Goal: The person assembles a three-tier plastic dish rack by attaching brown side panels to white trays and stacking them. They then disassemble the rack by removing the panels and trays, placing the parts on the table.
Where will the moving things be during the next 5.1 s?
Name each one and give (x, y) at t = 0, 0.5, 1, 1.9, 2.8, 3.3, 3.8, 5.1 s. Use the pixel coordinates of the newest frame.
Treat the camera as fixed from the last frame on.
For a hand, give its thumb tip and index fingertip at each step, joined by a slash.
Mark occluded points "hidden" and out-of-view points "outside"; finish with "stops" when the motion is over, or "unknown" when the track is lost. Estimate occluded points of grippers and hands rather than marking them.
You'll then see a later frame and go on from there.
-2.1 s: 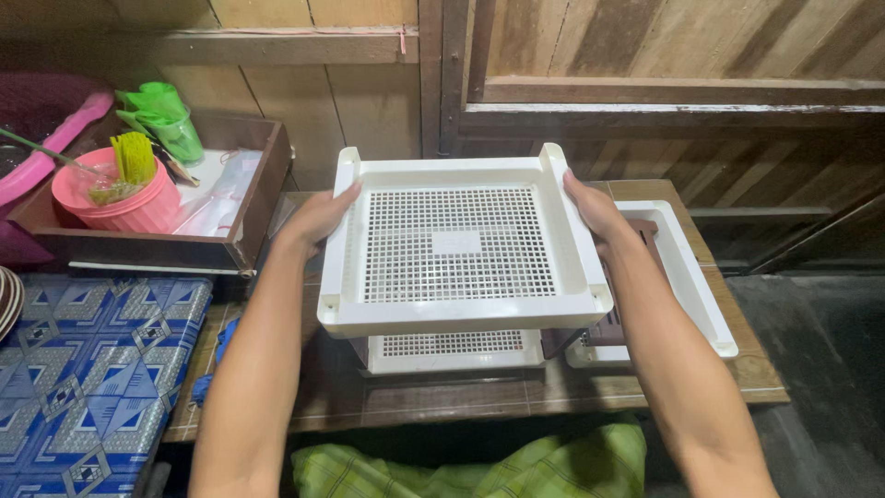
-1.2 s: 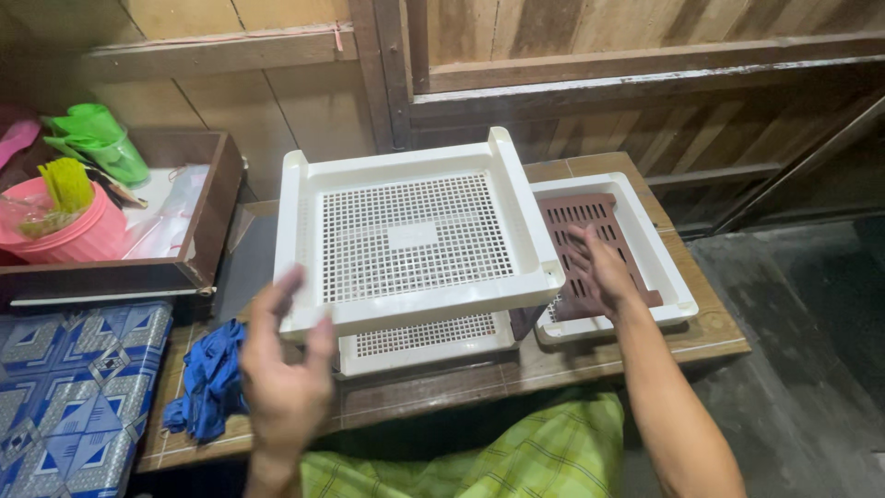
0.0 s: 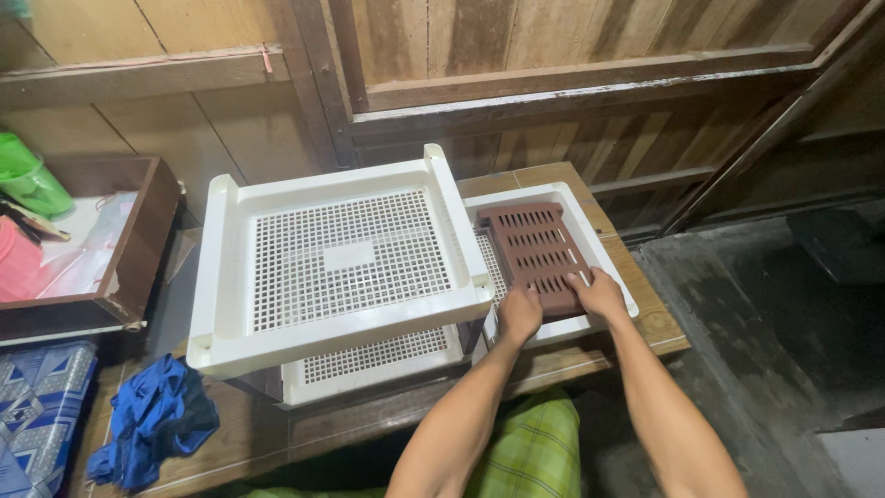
brown slotted side panel: (539, 256) (599, 235) (555, 191) (111, 193) (113, 210) (121, 198) (129, 199) (169, 215)
left hand: (535, 288)/(525, 287) (584, 296)/(566, 277) (548, 280)/(526, 228) (178, 294)/(118, 252) (186, 331)/(164, 324) (192, 318)/(171, 315) (195, 320)/(157, 282) (233, 345)/(207, 323)
right hand: (568, 276)/(584, 273) (639, 276)/(673, 255) (658, 253)/(689, 214) (101, 304)/(169, 145) (116, 353)/(111, 219) (120, 334)/(111, 206) (127, 345)/(105, 216) (457, 245)/(460, 209)

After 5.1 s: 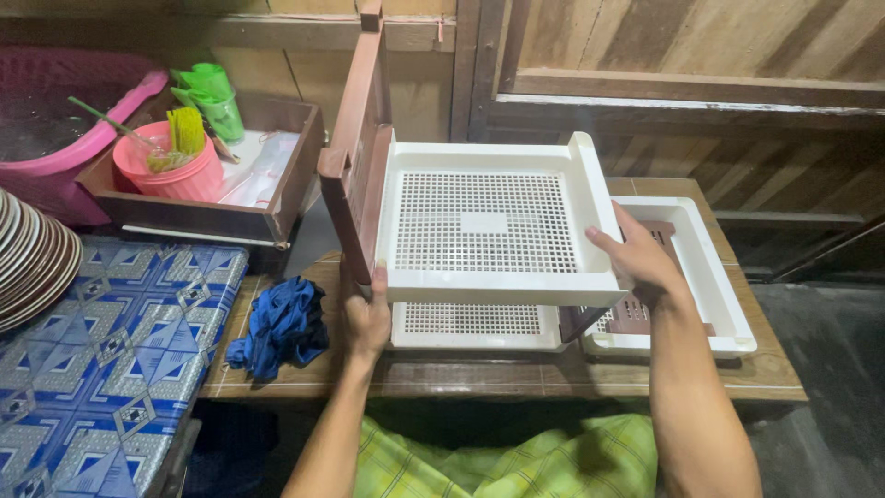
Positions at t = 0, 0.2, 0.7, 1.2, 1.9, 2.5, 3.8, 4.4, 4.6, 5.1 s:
brown slotted side panel: (661, 249) (661, 249) (661, 249) (661, 249) (652, 268) (679, 233) (682, 97) (675, 102) (671, 103) (660, 110)
left hand: (382, 270)/(359, 247) (383, 267)/(360, 243) (389, 272)/(349, 249) (694, 357)/(672, 307) (645, 307)/(604, 290) (705, 285)/(671, 267) (797, 163)/(766, 141) (774, 181)/(758, 147) (759, 185)/(741, 146) (768, 185)/(748, 148)
right hand: (591, 230)/(599, 197) (597, 238)/(599, 201) (603, 230)/(599, 207) (753, 265)/(738, 253) (674, 286)/(697, 295) (697, 282)/(689, 292) (656, 220)/(667, 200) (646, 231)/(657, 215) (642, 231)/(655, 217) (647, 231)/(661, 208)

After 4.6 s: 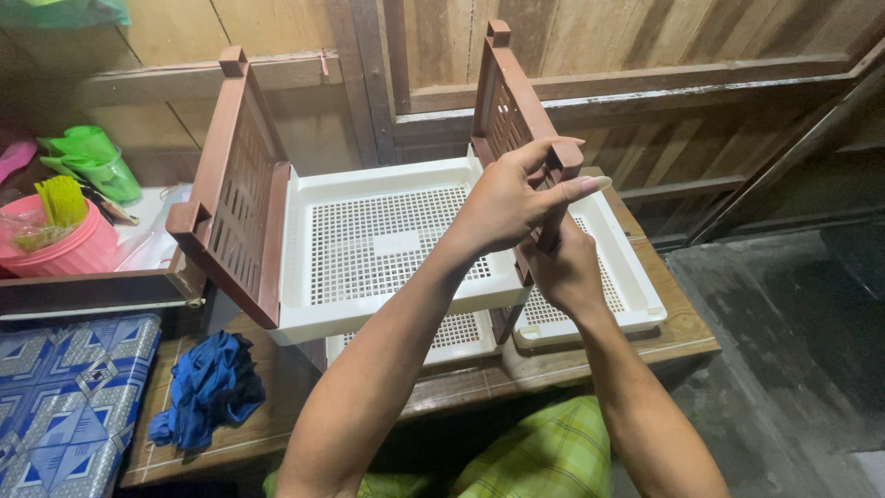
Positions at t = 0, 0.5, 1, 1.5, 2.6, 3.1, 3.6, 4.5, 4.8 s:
white two-tier plastic rack: (396, 255) (396, 255) (396, 255) (396, 255) (391, 255) (375, 257) (371, 251) (365, 247) (365, 242)
brown slotted side panel: (238, 194) (238, 194) (238, 194) (238, 194) (238, 194) (225, 163) (268, 125) (261, 120) (261, 120)
brown slotted side panel: (519, 122) (513, 128) (510, 132) (512, 132) (516, 159) (500, 192) (479, 232) (472, 240) (465, 237)
left hand: (592, 188)/(579, 154) (598, 187)/(583, 155) (587, 201)/(573, 160) (587, 204)/(562, 150) (398, 288)/(319, 328) (342, 299)/(285, 284) (311, 270)/(284, 244) (403, 346)/(378, 318) (410, 357)/(315, 321)
right hand: (522, 239)/(532, 223) (526, 238)/(534, 215) (521, 242)/(529, 224) (522, 250)/(530, 236) (519, 227)/(495, 228) (525, 228)/(504, 223) (534, 206)/(503, 207) (528, 218)/(508, 205) (517, 225)/(493, 221)

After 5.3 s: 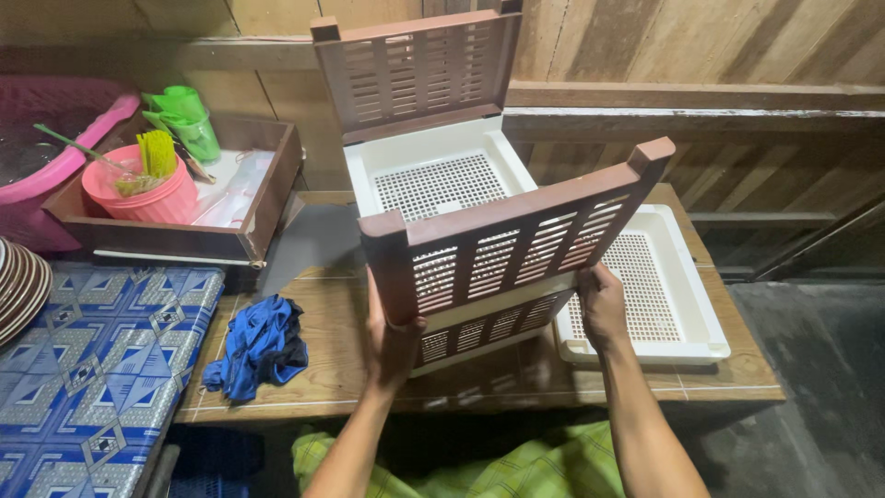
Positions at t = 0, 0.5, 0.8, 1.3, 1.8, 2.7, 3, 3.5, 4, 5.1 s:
white two-tier plastic rack: (442, 201) (455, 190) (458, 190) (477, 194) (478, 191) (475, 204) (455, 221) (451, 237) (445, 229) (453, 233)
brown slotted side panel: (419, 75) (454, 73) (462, 71) (507, 74) (509, 67) (530, 74) (535, 87) (554, 105) (551, 97) (591, 147)
brown slotted side panel: (509, 246) (480, 249) (475, 253) (426, 251) (430, 245) (403, 241) (362, 234) (348, 227) (334, 205) (319, 155)
left hand: (419, 313)/(378, 265) (381, 299)/(393, 285) (352, 302)/(374, 274) (313, 269)/(344, 247) (554, 337)/(434, 314) (524, 333)/(482, 308) (469, 345)/(430, 300) (447, 352)/(433, 335) (421, 316)/(409, 303) (346, 259)/(332, 246)
right hand: (580, 267)/(568, 256) (566, 291)/(559, 269) (557, 294)/(546, 285) (534, 334)/(539, 292) (566, 223)/(550, 219) (537, 245)/(540, 226) (511, 262)/(520, 245) (557, 256)/(604, 260) (570, 203)/(571, 195) (576, 241)/(579, 237)

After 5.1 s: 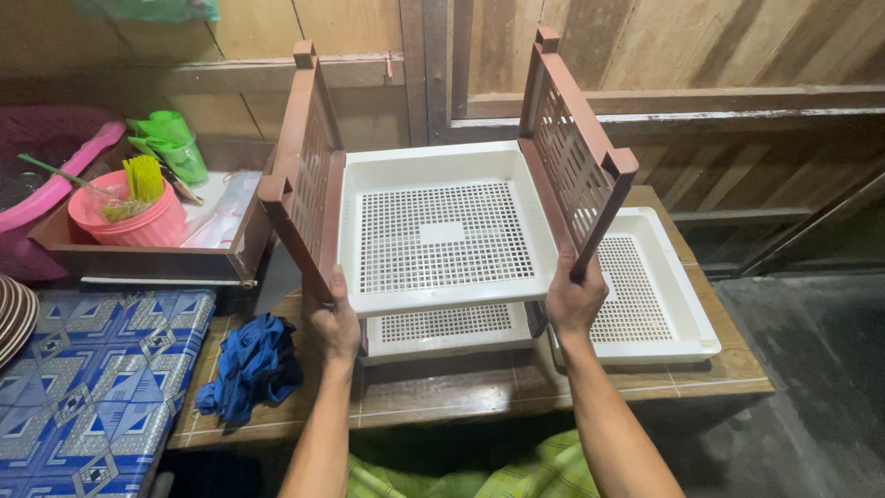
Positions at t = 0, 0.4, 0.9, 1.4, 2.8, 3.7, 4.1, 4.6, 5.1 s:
white two-tier plastic rack: (442, 243) (448, 245) (454, 246) (470, 238) stops
brown slotted side panel: (570, 159) (581, 165) (596, 167) (597, 225) stops
brown slotted side panel: (304, 177) (308, 172) (317, 173) (340, 238) stops
white perforated plastic tray: (626, 286) (626, 286) (626, 286) (626, 286) (753, 229) (657, 51) (486, 73) (469, 80) (465, 93)
left hand: (339, 272)/(325, 259) (337, 269)/(335, 272) (345, 272)/(347, 285) (494, 383)/(480, 351) (729, 370)/(734, 309) outside (283, 52)/(312, 74) (281, 76)/(313, 101) (290, 93)/(317, 112)
right hand: (565, 244)/(569, 240) (572, 258)/(570, 262) (580, 262)/(579, 256) (652, 311)/(680, 300) (774, 324)/(804, 318) (840, 67)/(784, 68) (647, 47)/(630, 62) (625, 40)/(612, 53) (605, 47)/(594, 61)

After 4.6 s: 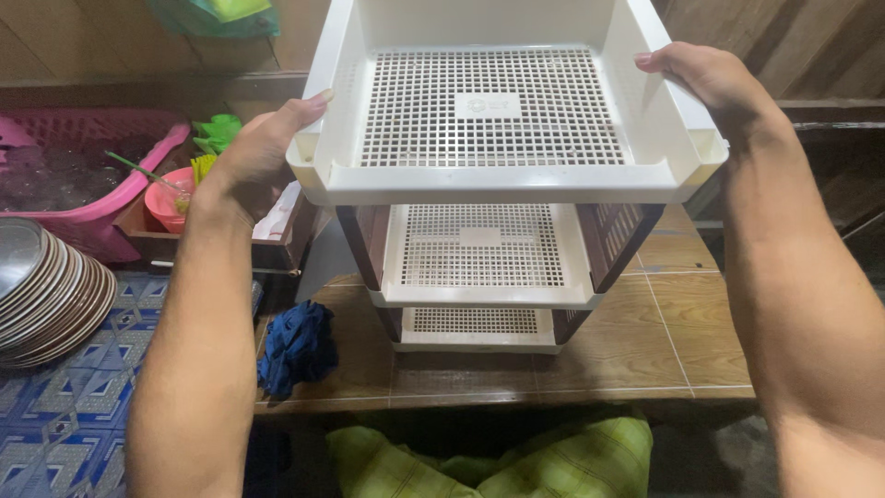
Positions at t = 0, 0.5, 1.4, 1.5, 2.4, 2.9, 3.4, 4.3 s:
white perforated plastic tray: (491, 104) (487, 112) (489, 120) (489, 120) (503, 126) (502, 131) (510, 127) (493, 124)
left hand: (316, 99)/(344, 117) (324, 111)/(347, 125) (318, 112)/(341, 119) (316, 114)/(340, 116) (667, 211)/(638, 167) (657, 226)/(611, 205) (414, 117)/(381, 76) (291, 150)/(336, 133)
right hand: (651, 58)/(638, 69) (630, 64)/(620, 75) (637, 69)/(625, 81) (650, 53)/(630, 78) (646, 212)/(656, 202) (643, 215)/(666, 198) (613, 245)/(729, 221) (422, 200)/(381, 165)

